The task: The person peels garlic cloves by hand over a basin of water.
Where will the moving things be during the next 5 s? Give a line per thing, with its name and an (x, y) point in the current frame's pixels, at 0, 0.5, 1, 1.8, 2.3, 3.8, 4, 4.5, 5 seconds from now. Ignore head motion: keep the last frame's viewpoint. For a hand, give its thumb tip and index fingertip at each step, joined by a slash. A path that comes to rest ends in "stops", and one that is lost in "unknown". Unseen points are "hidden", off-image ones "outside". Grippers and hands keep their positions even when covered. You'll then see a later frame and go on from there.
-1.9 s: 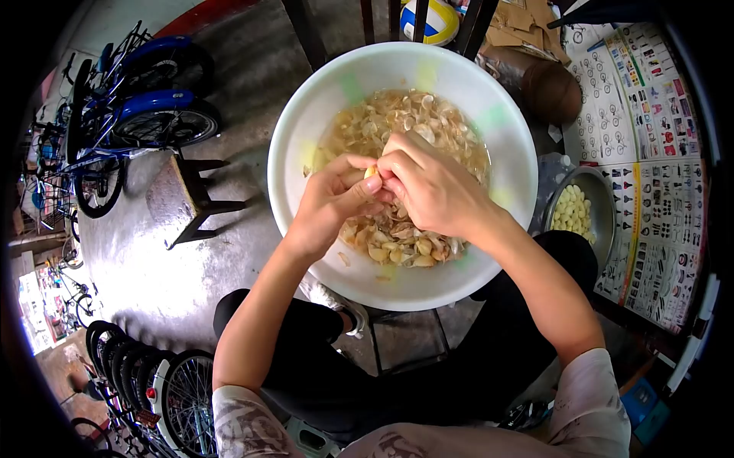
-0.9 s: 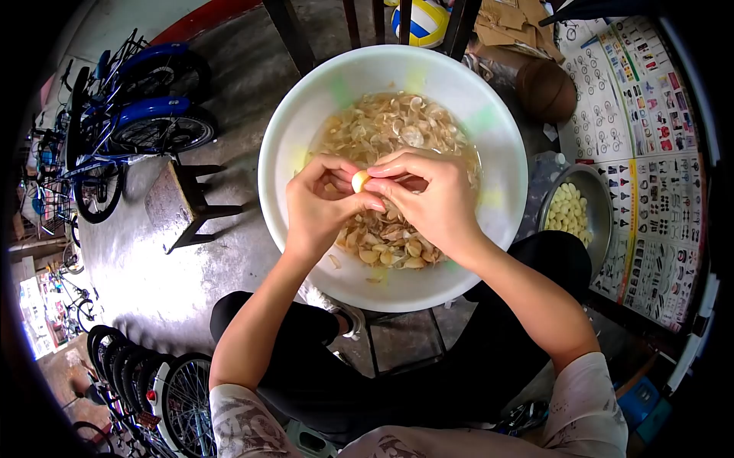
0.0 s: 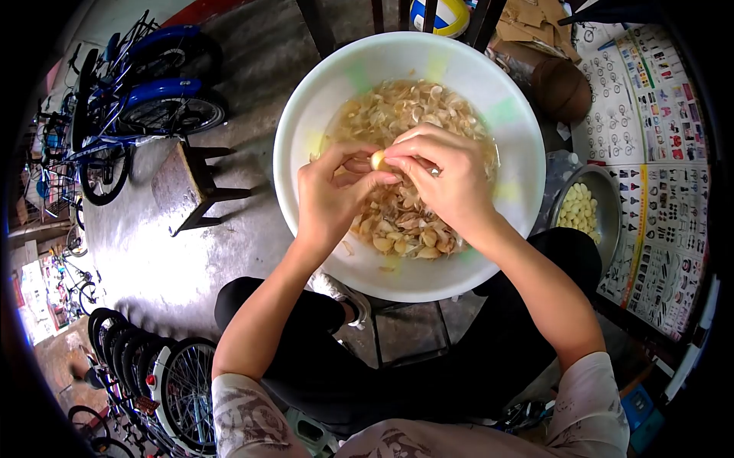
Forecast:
garlic clove: (378, 160) (355, 140) (375, 162) (379, 168) (375, 168) (366, 151) (355, 144) (373, 176) (375, 173)
left hand: (387, 177)/(374, 150) (350, 141)/(354, 129) (388, 177)/(364, 166) (382, 183)/(360, 181) (381, 183)/(359, 178) (375, 171)/(378, 137) (359, 152)/(360, 132) (387, 188)/(373, 163) (391, 189)/(373, 160)
right hand: (391, 159)/(391, 154) (388, 168)/(391, 156) (394, 167)/(387, 153) (389, 174)/(393, 161) (387, 173)/(388, 160) (394, 165)/(396, 161) (403, 164)/(400, 161) (390, 179)/(388, 168) (386, 173)/(394, 165)

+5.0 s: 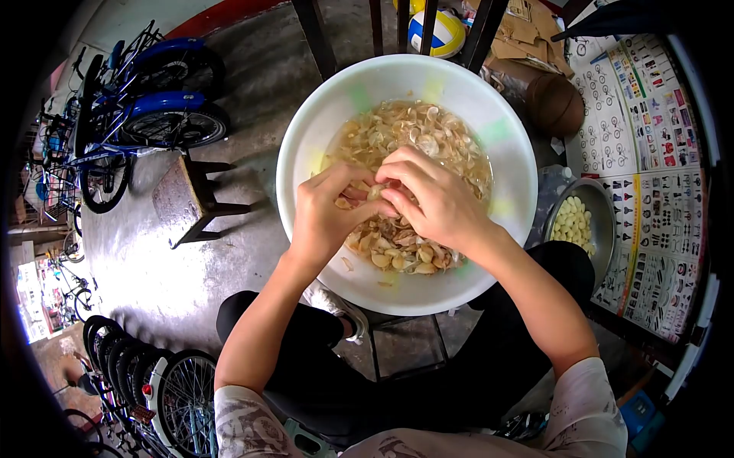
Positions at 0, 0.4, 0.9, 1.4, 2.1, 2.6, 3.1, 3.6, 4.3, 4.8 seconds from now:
garlic clove: (375, 192) (374, 197) (371, 187) (369, 177) (344, 155) (374, 168) (390, 174) (433, 167) hidden hidden
left hand: (390, 207)/(373, 180) (391, 214)/(372, 186) (378, 201)/(367, 175) (369, 183)/(364, 165) (336, 157)/(342, 143) (370, 183)/(363, 159) (363, 181)/(364, 147) (337, 170)/(345, 137) (352, 144)/(358, 129) (349, 152)/(353, 141)
right hand: (386, 192)/(393, 185) (387, 198)/(391, 189) (403, 193)/(405, 188) (374, 206)/(363, 161) (396, 186)/(388, 159) (388, 182)/(381, 157) (390, 185)/(379, 164) (419, 149)/(411, 149) (425, 124)/(421, 123) (447, 121)/(440, 115)

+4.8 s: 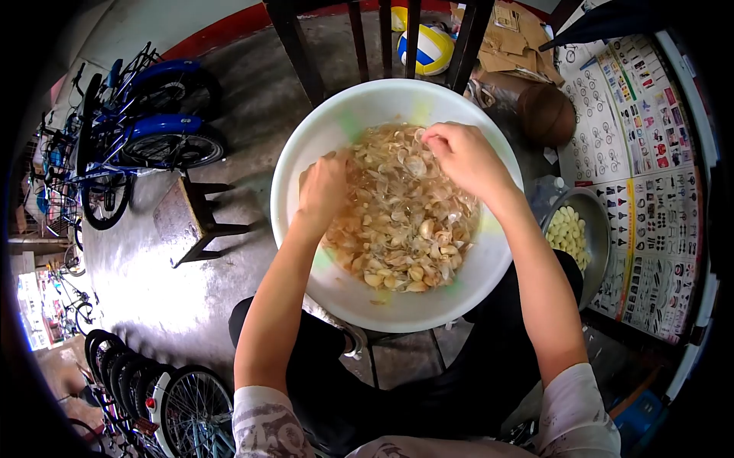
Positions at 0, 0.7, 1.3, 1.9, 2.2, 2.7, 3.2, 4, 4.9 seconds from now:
left hand: (340, 175)/(345, 164) (373, 171)/(385, 150) (385, 175)/(397, 144) (377, 169)/(387, 144) (393, 154)/(385, 129) (340, 186)/(339, 172) (342, 198)/(336, 196) (338, 164)/(341, 160) (351, 163)/(347, 153)
right hand: (432, 144)/(426, 138) (408, 172)/(409, 150) (412, 165)/(408, 137) (412, 158)/(402, 139) (404, 161)/(396, 145) (402, 181)/(404, 148) (412, 172)/(422, 154) (420, 182)/(413, 171) (404, 145)/(393, 154)

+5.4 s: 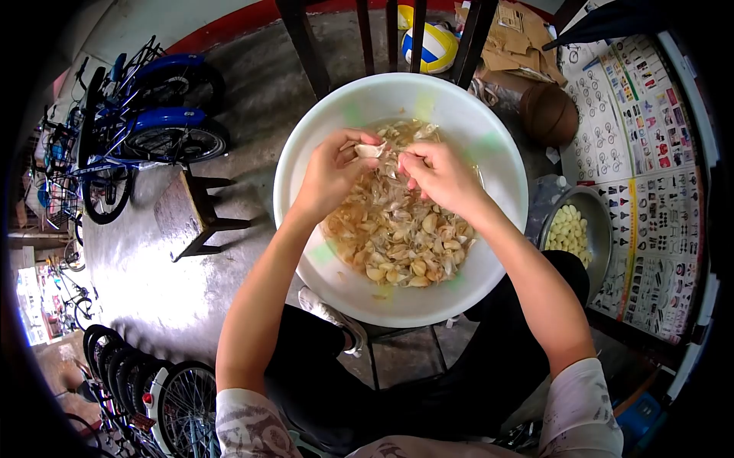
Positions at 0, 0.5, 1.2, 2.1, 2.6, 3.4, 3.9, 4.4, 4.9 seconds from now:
left hand: (377, 161)/(374, 139) (387, 173)/(382, 143) (367, 157)/(383, 140) (370, 163)/(366, 142) (366, 169)/(375, 149) (365, 167)/(365, 145) (349, 152)/(354, 132) (364, 169)/(373, 145) (361, 172)/(362, 141)
right hand: (396, 163)/(404, 177) (396, 167)/(400, 170) (391, 169)/(395, 170) (391, 173)/(398, 170) (386, 163)/(388, 153) (388, 163)/(388, 160) (383, 165)/(386, 163) (380, 163)/(373, 159) (375, 161)/(369, 163)

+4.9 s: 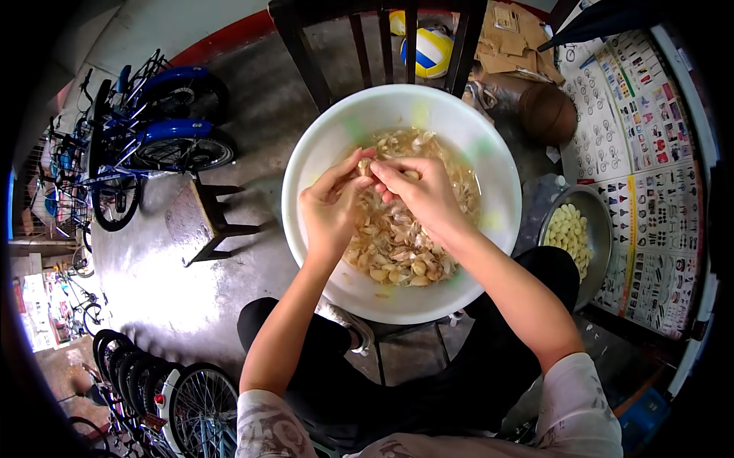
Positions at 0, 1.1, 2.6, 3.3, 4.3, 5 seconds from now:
garlic clove with papery skin: (366, 167) (372, 197) (362, 188) (383, 205) (375, 185) (345, 177)
left hand: (361, 180)/(361, 153) (365, 209)/(367, 187) (359, 193)/(357, 172) (381, 212)/(380, 190) (371, 191)/(374, 171) (342, 177)/(348, 159)
right hand: (372, 171)/(368, 173) (375, 203)/(372, 201) (378, 192)/(373, 188) (393, 206)/(396, 199) (388, 184)/(383, 171) (387, 207)/(391, 201)

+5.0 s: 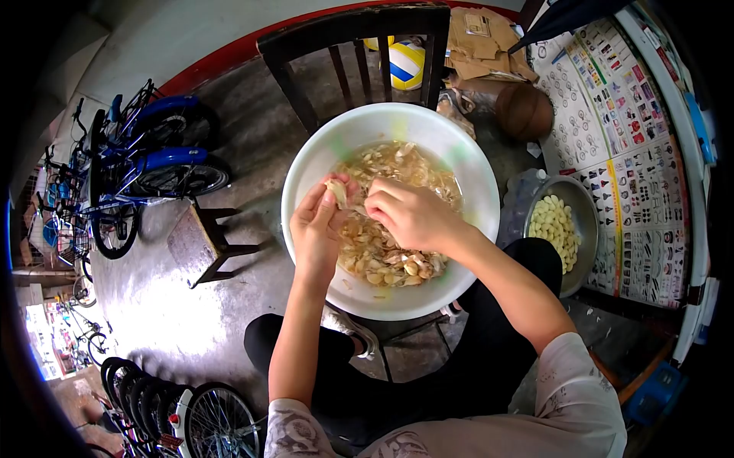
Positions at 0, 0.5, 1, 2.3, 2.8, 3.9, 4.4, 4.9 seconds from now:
garlic clove with papery skin: (336, 192) (365, 212) (365, 224) (364, 209) (338, 194) (369, 207) (350, 195) (364, 199)
left hand: (333, 192)/(337, 177) (355, 204)/(362, 191) (359, 218)/(368, 210) (356, 208)/(364, 196) (341, 197)/(338, 178) (371, 214)/(363, 195) (352, 200)/(345, 182) (368, 207)/(358, 184)
right hand: (375, 215)/(378, 210) (385, 202)/(366, 195) (386, 221)/(374, 216) (386, 210)/(381, 207) (387, 204)/(383, 200) (376, 198)/(379, 194) (387, 200)/(385, 197) (377, 200)/(377, 191)

